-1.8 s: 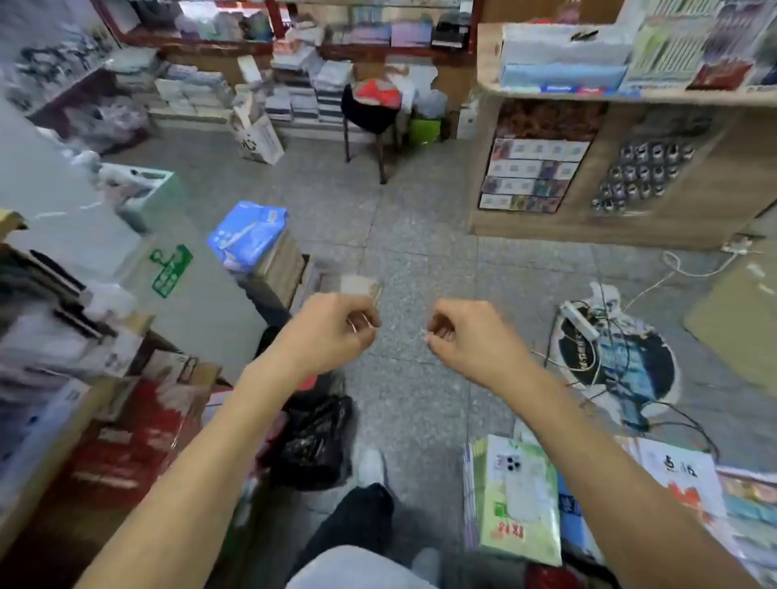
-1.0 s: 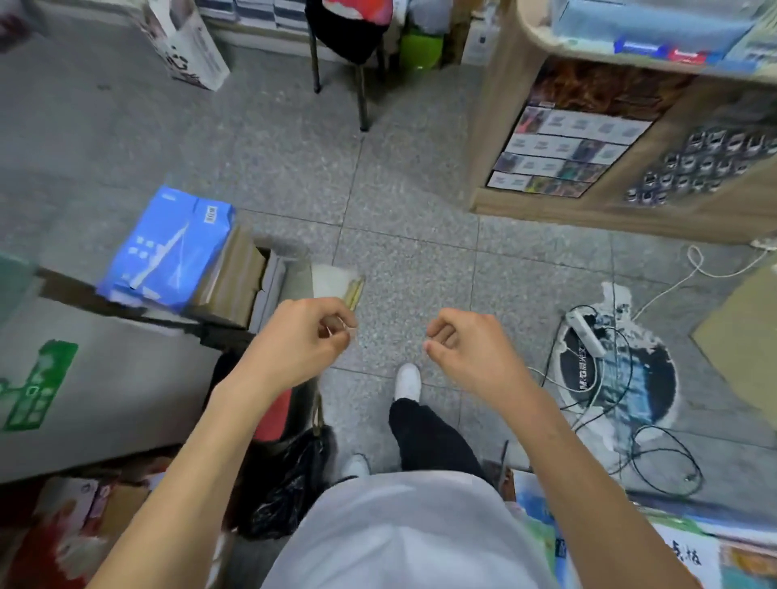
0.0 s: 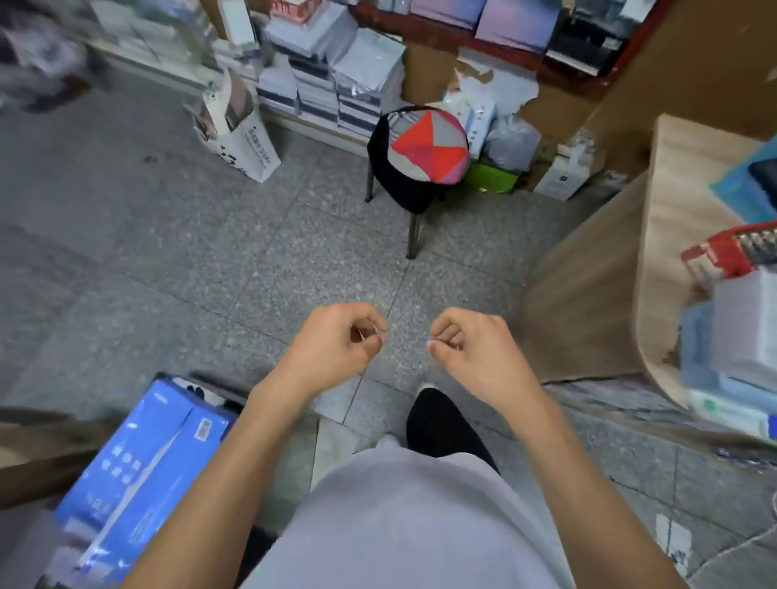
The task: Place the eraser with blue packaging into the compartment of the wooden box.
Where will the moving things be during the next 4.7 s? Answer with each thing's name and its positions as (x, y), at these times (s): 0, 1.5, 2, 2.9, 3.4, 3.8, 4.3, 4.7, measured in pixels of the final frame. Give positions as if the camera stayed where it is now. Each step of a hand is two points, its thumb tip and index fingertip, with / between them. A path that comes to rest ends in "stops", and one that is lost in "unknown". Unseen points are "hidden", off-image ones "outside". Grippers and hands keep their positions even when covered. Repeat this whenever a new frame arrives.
left hand: (378, 340)/(386, 335) outside outside outside outside outside outside outside
right hand: (430, 344)/(432, 341) outside outside outside outside outside outside outside

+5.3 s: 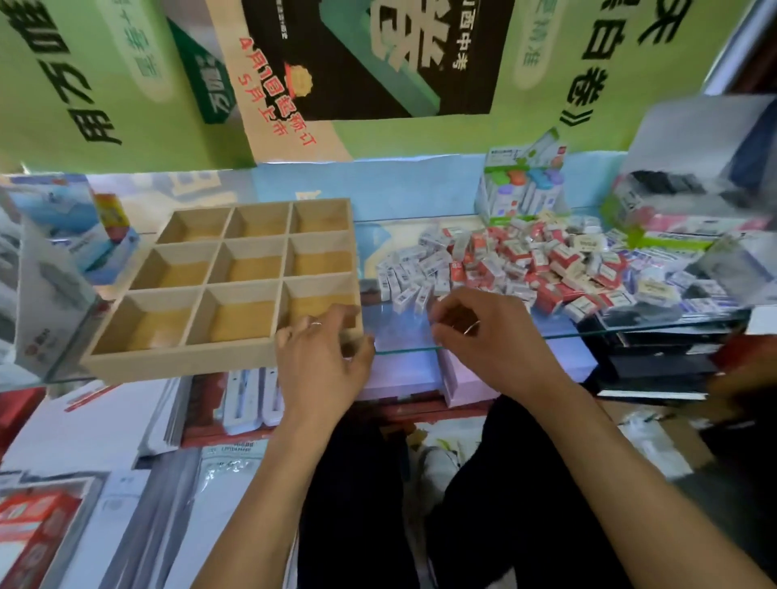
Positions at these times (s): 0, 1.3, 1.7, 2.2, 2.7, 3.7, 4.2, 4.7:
bunch of blue-and-white erasers: hidden hidden hidden (686, 292) (687, 309) (697, 308) (716, 306) (711, 305)
left hand: (366, 336)/(357, 319) (571, 274)/(586, 273) (558, 258)/(573, 251) (652, 291)/(667, 278) (639, 292)/(654, 278) (630, 291)/(642, 271) (652, 296)/(652, 283) (659, 294)/(674, 276)
right hand: (434, 324)/(434, 323) (627, 279)/(633, 277) (646, 269)/(642, 263) (706, 329)/(695, 285) (700, 320)/(691, 297) (693, 309)/(699, 298) (712, 308)/(714, 305) (706, 309)/(718, 296)

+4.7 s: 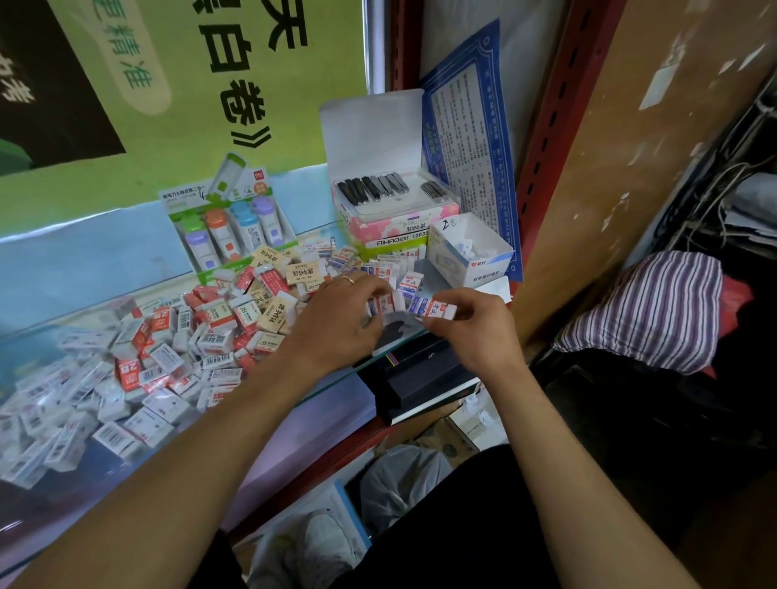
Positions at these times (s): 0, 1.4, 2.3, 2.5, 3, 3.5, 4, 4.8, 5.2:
bunch of blue-and-white erasers: (429, 307) (171, 337) outside outside outside outside outside outside outside
left hand: (380, 312)/(389, 288) (156, 373)/(114, 332) outside outside outside outside outside outside outside
right hand: (423, 314)/(432, 294) (171, 359)/(170, 298) outside outside outside outside outside outside outside

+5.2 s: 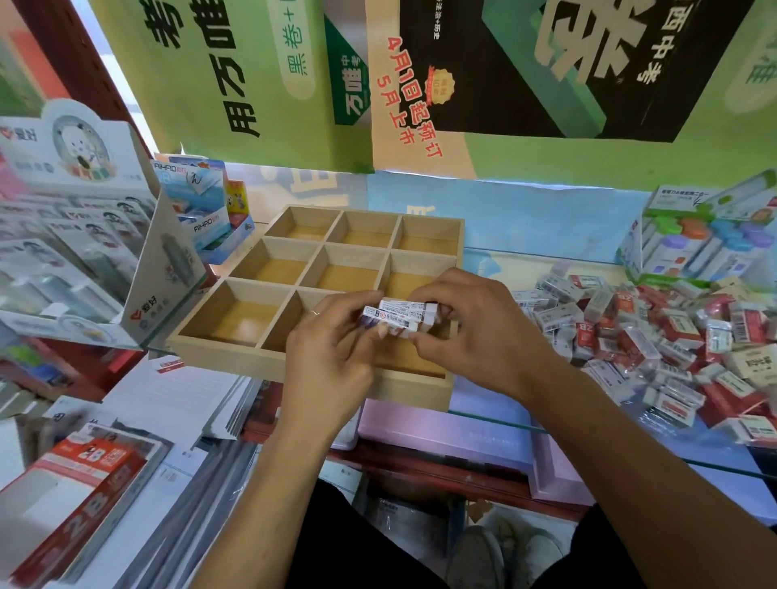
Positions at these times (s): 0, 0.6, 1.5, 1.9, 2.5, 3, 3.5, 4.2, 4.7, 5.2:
bunch of blue-and-white erasers: (401, 316) (395, 338) (396, 325) (396, 324) (387, 321) stops
left hand: (380, 327)/(387, 296) (362, 337)/(369, 330) (361, 339)/(368, 334) (358, 341)/(367, 335) (569, 346)/(604, 343) outside outside outside outside outside
right hand: (411, 335)/(403, 310) (382, 360)/(371, 328) (395, 322)/(406, 302) (390, 330)/(411, 307) (633, 365)/(630, 356) outside outside outside outside outside

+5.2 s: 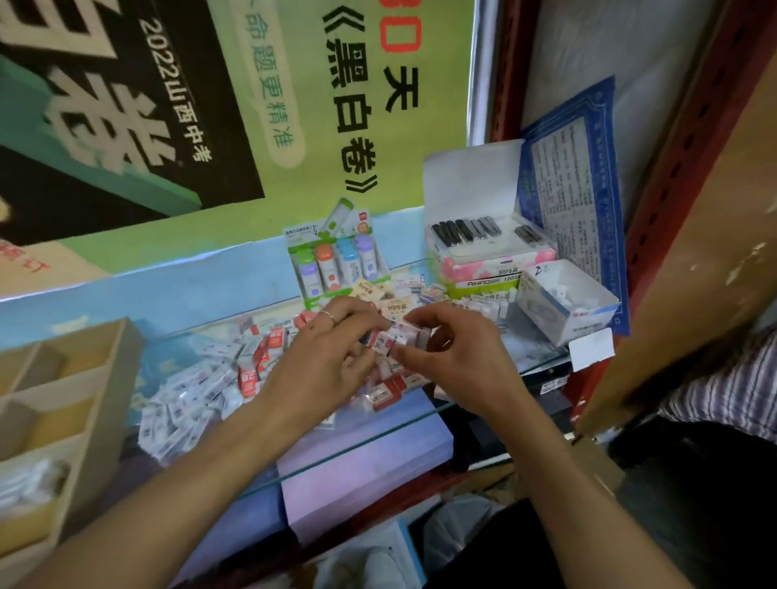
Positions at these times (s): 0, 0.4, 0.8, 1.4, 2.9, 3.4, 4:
bunch of blue-and-white erasers: (395, 344) (289, 381) (130, 441) (34, 507) hidden hidden (18, 507)
bunch of blue-and-white erasers: (484, 308) (484, 308) (484, 308) (484, 308) (484, 308) (475, 310) (426, 311)
left hand: (366, 352)/(386, 325) (256, 411)/(261, 359) (44, 507)/(44, 463) outside (422, 355)/(437, 353) (448, 329)/(473, 321) (421, 330)/(431, 280)
right hand: (393, 346)/(404, 322) (296, 399)/(291, 356) (114, 474)/(100, 438) outside (487, 325)/(485, 308) (474, 312)/(486, 299) (437, 329)/(435, 296)

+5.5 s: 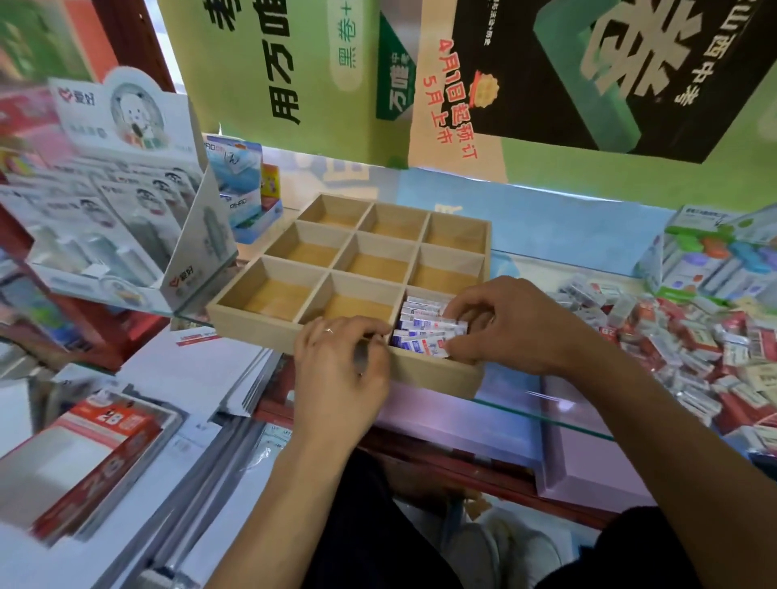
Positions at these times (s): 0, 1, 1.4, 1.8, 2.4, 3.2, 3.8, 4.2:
bunch of blue-and-white erasers: (424, 344) (431, 343) (446, 347) (443, 346) (437, 345) hidden hidden hidden
left hand: (375, 338)/(391, 332) (399, 342)/(396, 313) (432, 368)/(432, 354) (459, 394)/(463, 362) (556, 353)/(569, 342) outside outside outside
right hand: (445, 344)/(442, 320) (442, 349)/(436, 318) (463, 341)/(442, 346) (500, 339)/(476, 337) (623, 364)/(605, 357) outside outside outside

